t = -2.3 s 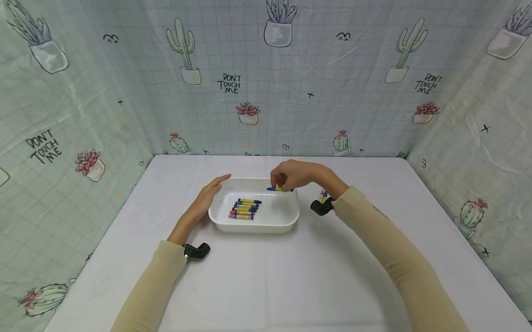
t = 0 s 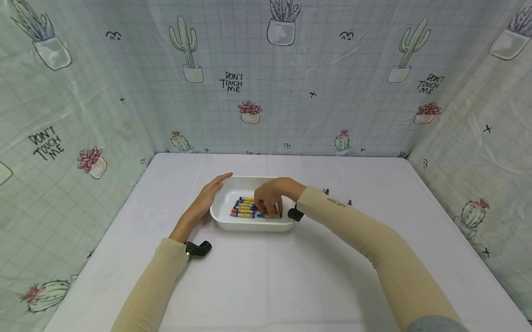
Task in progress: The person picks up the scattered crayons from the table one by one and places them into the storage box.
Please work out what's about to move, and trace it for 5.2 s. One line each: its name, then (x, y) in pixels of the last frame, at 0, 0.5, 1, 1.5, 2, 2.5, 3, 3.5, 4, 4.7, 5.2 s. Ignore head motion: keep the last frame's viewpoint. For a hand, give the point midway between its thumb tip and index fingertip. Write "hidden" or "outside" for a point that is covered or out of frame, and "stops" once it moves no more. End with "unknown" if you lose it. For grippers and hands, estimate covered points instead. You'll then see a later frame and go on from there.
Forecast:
gray crayon with yellow wrapper: (349, 206) (349, 206) (349, 206) (349, 206) (349, 206) (349, 210) (344, 208) (343, 206) (335, 198) (320, 188) (304, 184)
right hand: (266, 217) (267, 212) (276, 198) (300, 188) (327, 193) (347, 209) (341, 209) (339, 207) (333, 199) (316, 189) (299, 186)

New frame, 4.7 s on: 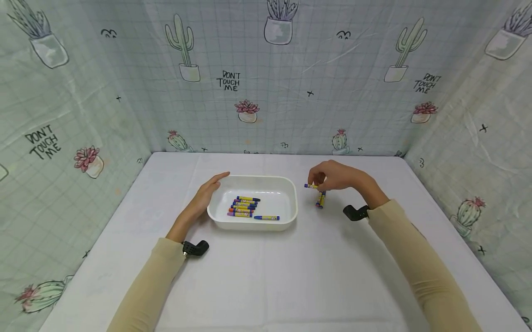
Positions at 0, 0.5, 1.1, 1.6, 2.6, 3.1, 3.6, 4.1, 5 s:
gray crayon with yellow wrapper: (317, 187) (301, 184) (278, 187) (268, 196) (269, 212) stops
right hand: (313, 189) (296, 185) (272, 189) (262, 197) (265, 214) (264, 210) (279, 188) (308, 180) (319, 199)

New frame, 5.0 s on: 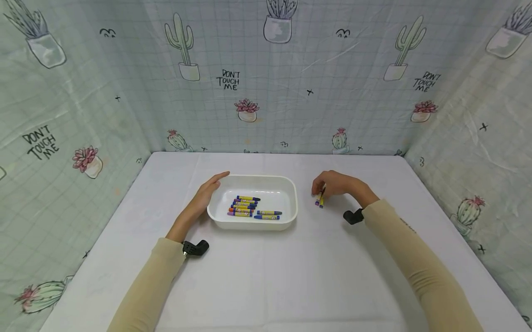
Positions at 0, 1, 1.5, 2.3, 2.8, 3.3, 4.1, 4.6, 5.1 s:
pink crayon with yellow wrapper: (318, 196) (320, 194) (322, 191) (318, 179) (307, 178) (290, 180) (271, 192) (271, 197) (271, 204)
right hand: (319, 198) (318, 197) (319, 193) (313, 182) (302, 180) (284, 182) (264, 194) (265, 199) (266, 205)

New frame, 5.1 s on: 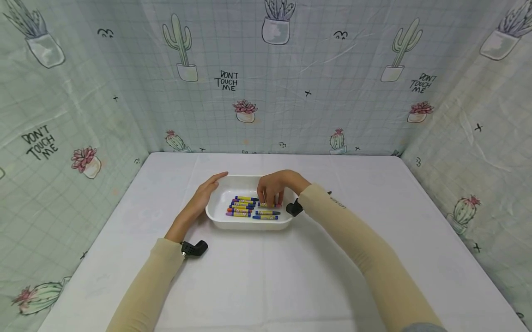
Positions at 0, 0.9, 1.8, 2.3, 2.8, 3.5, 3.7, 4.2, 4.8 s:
dark green crayon with yellow wrapper: (322, 198) (322, 198) (322, 198) (322, 197) (322, 197) (323, 199) (323, 198) (320, 191) (310, 181)
right hand: (265, 206) (265, 201) (312, 185) (318, 193) (322, 198) (321, 201) (322, 199) (318, 192) (307, 182)

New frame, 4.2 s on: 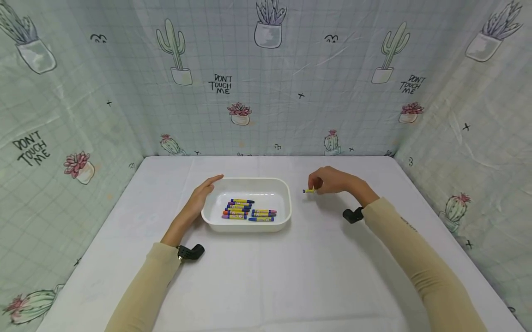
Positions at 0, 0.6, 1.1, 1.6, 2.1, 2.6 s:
dark green crayon with yellow wrapper: (314, 191) (304, 182) (282, 180) (269, 188) (266, 198) (265, 206)
right hand: (313, 193) (302, 183) (280, 182) (266, 190) (263, 200) (263, 207)

